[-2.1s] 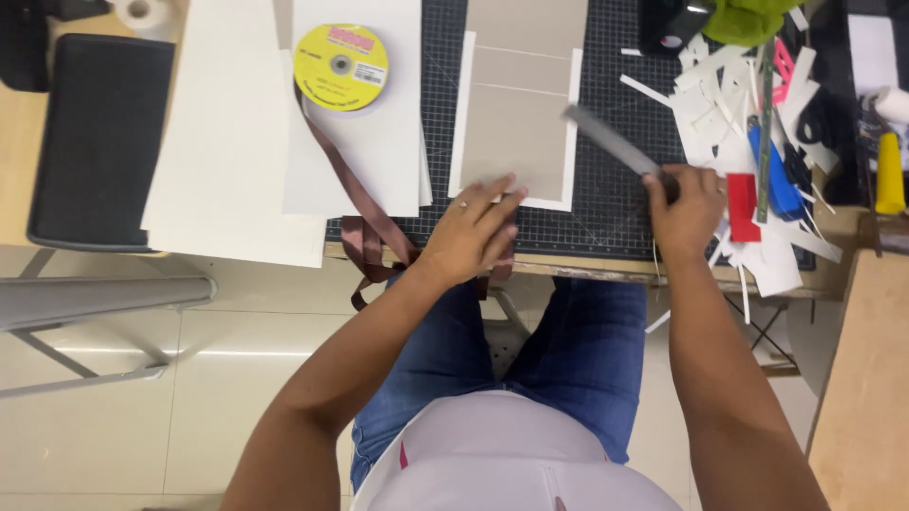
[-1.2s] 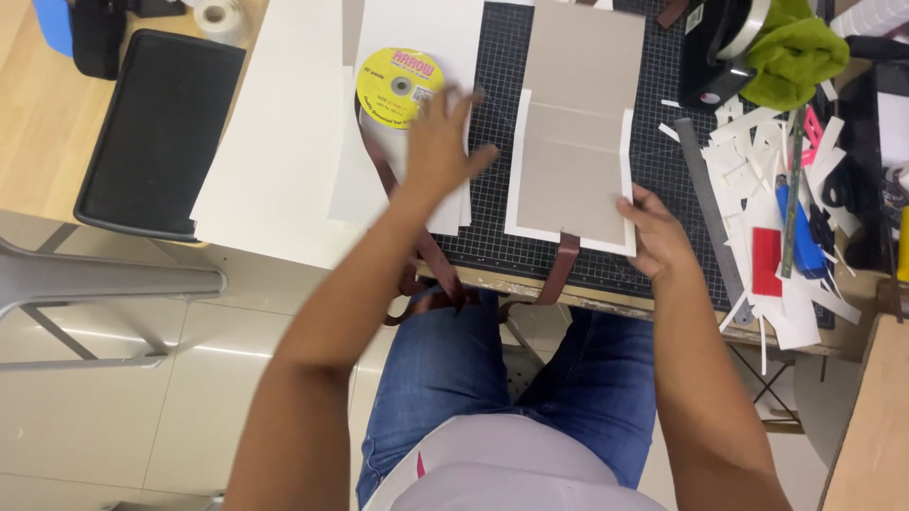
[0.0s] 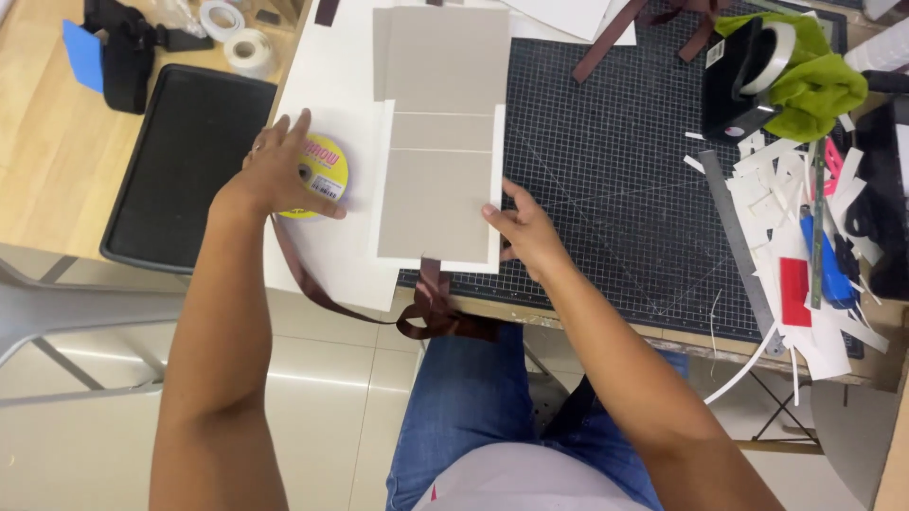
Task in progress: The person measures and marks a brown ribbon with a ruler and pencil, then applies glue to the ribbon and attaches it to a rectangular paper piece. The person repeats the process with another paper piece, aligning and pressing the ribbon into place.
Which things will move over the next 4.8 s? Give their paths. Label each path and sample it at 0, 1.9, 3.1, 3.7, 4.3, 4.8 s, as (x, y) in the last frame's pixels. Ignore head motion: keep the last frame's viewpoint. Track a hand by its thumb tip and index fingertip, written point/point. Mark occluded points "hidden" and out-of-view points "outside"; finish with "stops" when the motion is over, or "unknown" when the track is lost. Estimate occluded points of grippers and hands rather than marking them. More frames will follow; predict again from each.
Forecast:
steel ruler: (739, 248) (739, 248) (739, 248) (747, 234) (732, 238) (721, 262)
grey board with white paper edging: hidden (883, 54) (624, 187) (605, 161) stops
cut brown ribbon strip: (608, 40) (608, 40) (608, 40) (584, 213) (519, 340) (539, 332)
left hand: (337, 216)/(306, 115) (739, 112)/(764, 54) (610, 1)/outside (718, 144)/(711, 167) (565, 299)/(548, 247) (561, 295)/(535, 247)

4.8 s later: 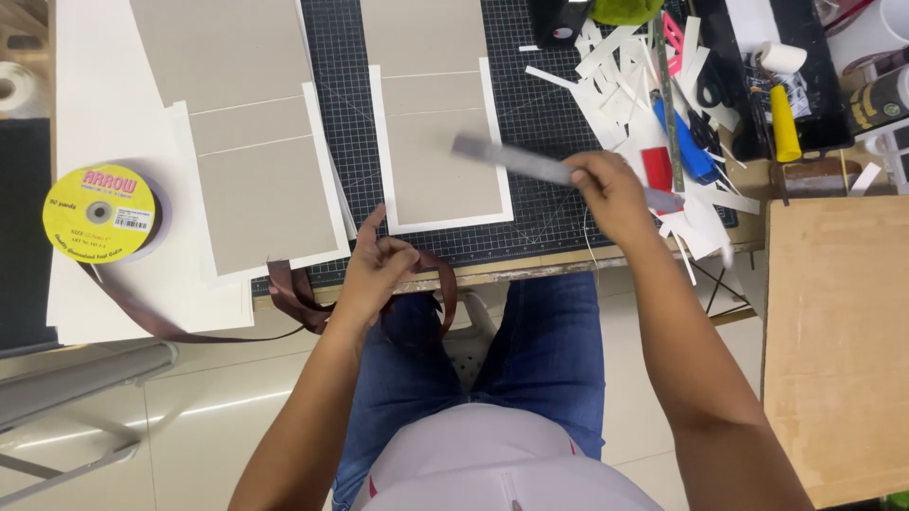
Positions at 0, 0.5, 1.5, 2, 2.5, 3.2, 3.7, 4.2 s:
steel ruler: (565, 173) (541, 190) (560, 193) stops
cut brown ribbon strip: (443, 291) (465, 304) (471, 305) stops
left hand: (414, 255)/(382, 212) (449, 271)/(429, 211) (460, 272)/(451, 215) stops
right hand: (574, 171)/(565, 163) (529, 201)/(525, 179) (548, 200)/(544, 180) stops

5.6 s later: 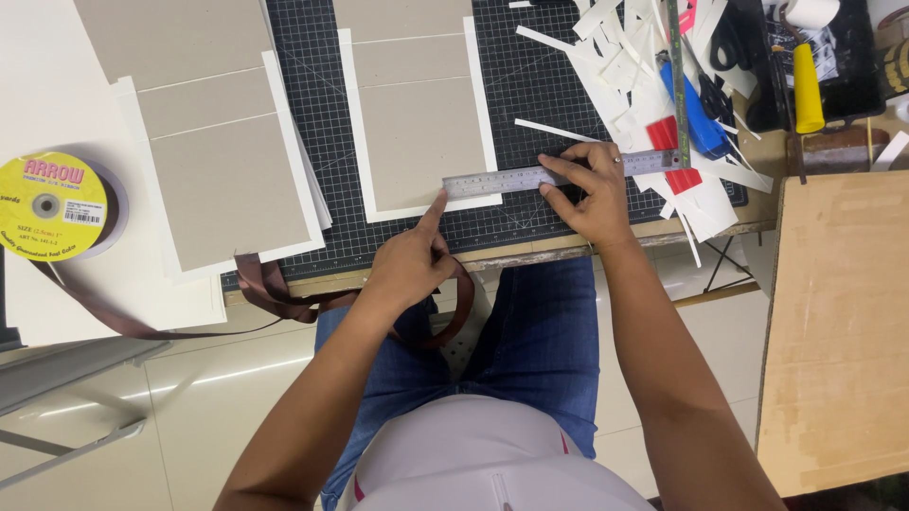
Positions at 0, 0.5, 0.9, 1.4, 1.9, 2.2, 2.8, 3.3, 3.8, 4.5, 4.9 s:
cut brown ribbon strip: (464, 298) (465, 299) (465, 299) (464, 298) (464, 299) (465, 299) (465, 299) (492, 294) (527, 261) (514, 297) (531, 270)
long dark glue brush: (794, 131) (794, 131) (794, 131) (794, 131) (794, 131) (794, 131) (794, 131) (794, 131) (794, 131) (806, 136) (851, 98)
left hand: (446, 266)/(441, 197) (446, 267)/(442, 198) (446, 267)/(441, 198) (448, 266)/(441, 197) (447, 267)/(440, 197) (447, 268)/(440, 197) (447, 266)/(441, 196) (475, 301)/(510, 202) (527, 291)/(526, 240) (523, 311)/(550, 301) (543, 285)/(566, 280)
right hand: (542, 185)/(539, 158) (541, 185)/(539, 160) (541, 184)/(539, 161) (540, 184)/(540, 160) (541, 184)/(539, 159) (541, 184)/(541, 154) (555, 175)/(565, 146) (500, 297)/(487, 266) (536, 262)/(529, 259) (787, 143)/(822, 144) (849, 110)/(855, 104)

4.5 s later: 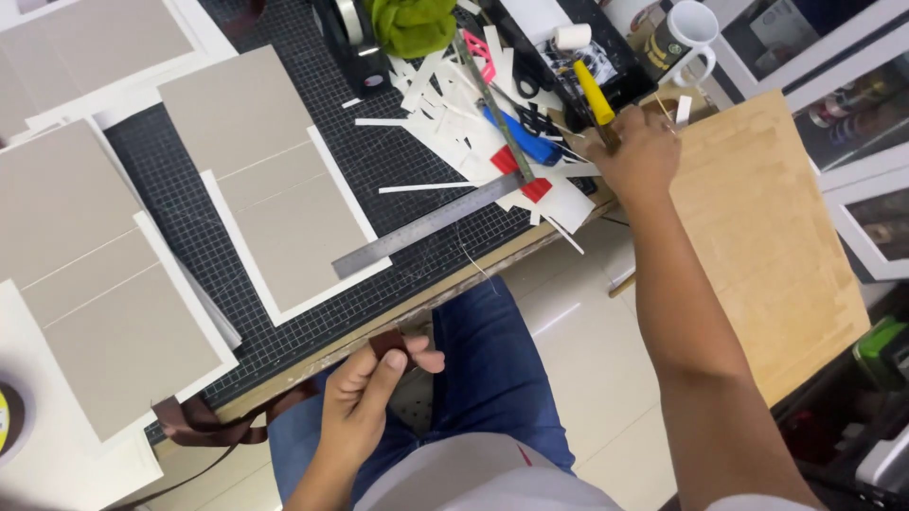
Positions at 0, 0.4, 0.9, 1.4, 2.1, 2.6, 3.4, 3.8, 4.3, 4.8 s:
cut brown ribbon strip: (389, 345) (397, 317) (405, 307) (388, 306) (359, 318) (294, 332) (298, 366) (301, 354) (304, 351) (301, 358)
long dark glue brush: (602, 128) (616, 92) (577, 28) (591, 26) (602, 66) (622, 121) (433, 377) (429, 352) (427, 341) (438, 336)
left hand: (398, 354)/(424, 337) (409, 326)/(433, 313) (413, 316)/(440, 307) (397, 316)/(423, 303) (363, 334)/(384, 303) (300, 354)/(314, 308) (310, 376)/(315, 342) (313, 377)/(317, 339) (314, 374)/(313, 330) (304, 380)/(322, 343)
right hand: (595, 136)/(619, 129) (622, 99)/(623, 94) (576, 11)/(574, 30) (585, 12)/(585, 34) (596, 50)/(599, 59) (639, 108)/(618, 101) (440, 368)/(409, 360) (445, 343)/(412, 345) (443, 330)/(413, 330) (443, 329)/(424, 325)

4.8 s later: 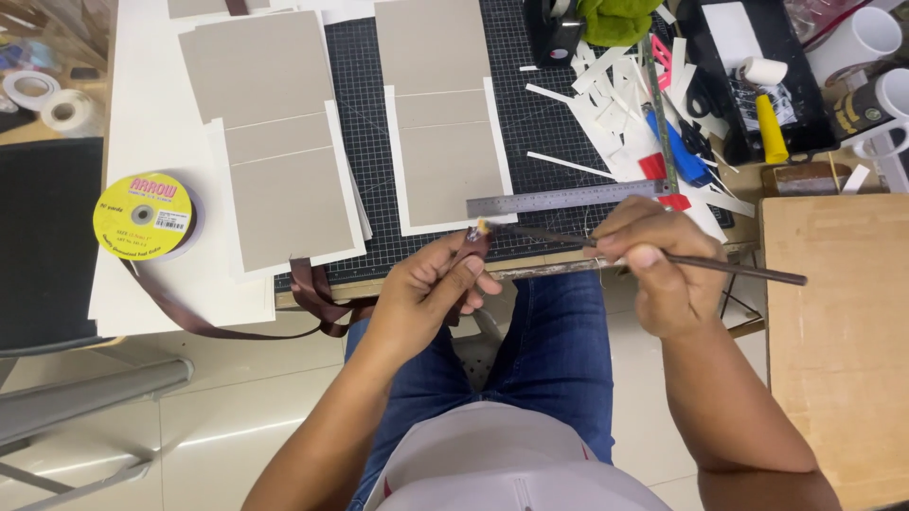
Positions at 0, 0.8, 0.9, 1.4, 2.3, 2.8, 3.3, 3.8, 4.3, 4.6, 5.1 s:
cut brown ribbon strip: (473, 247) (473, 243) (472, 246) (469, 246) (471, 263) (479, 248) (479, 250) (479, 252) (481, 247) (483, 248) (509, 250)
long dark glue brush: (643, 254) (674, 250) (656, 260) (663, 262) (645, 269) (668, 269) (679, 256) (647, 245) (663, 241) (713, 235) (828, 137)
left hand: (473, 264)/(490, 243) (469, 258)/(490, 247) (469, 258)/(488, 240) (467, 257)/(490, 246) (467, 257)/(493, 233) (475, 264)/(494, 257) (476, 269)/(496, 246) (478, 272)/(494, 240) (479, 265)/(500, 246) (484, 260)/(504, 240) (505, 275)/(508, 223)
right hand: (642, 253)/(613, 248) (662, 250)/(632, 247) (653, 258)/(617, 255) (655, 266)/(622, 259) (644, 273)/(618, 266) (662, 275)/(630, 265) (665, 260)/(635, 255) (638, 248)/(610, 245) (657, 246)/(630, 244) (712, 231)/(684, 227) (842, 138)/(838, 139)

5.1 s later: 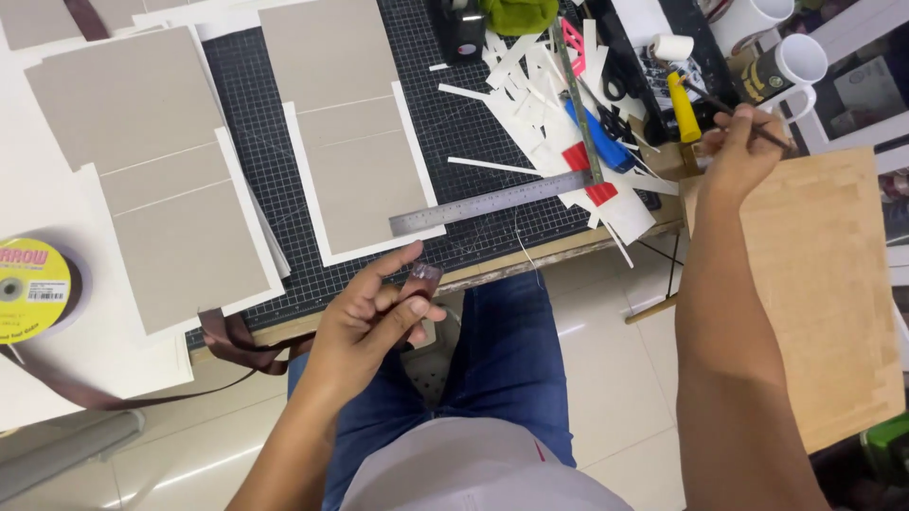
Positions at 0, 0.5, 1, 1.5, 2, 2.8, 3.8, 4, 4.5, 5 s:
cut brown ribbon strip: (422, 281) (419, 274) (450, 327) (387, 334) (397, 283) (393, 276) stops
long dark glue brush: (731, 112) (680, 135) stops
left hand: (419, 309)/(418, 251) (419, 294)/(391, 225) (438, 362)/(400, 250) (370, 343)/(310, 253) (330, 285)/(286, 246) (351, 266)/(327, 223) (363, 260)/(340, 217) (365, 260)/(342, 215) (342, 252)/(320, 212) (379, 239)/(346, 193)
right hand: (744, 111)/(741, 113) (716, 168)/(754, 140) (441, 317)/(410, 300) (382, 340)/(376, 330) (395, 277)/(402, 276) (393, 263)/(402, 265) stops

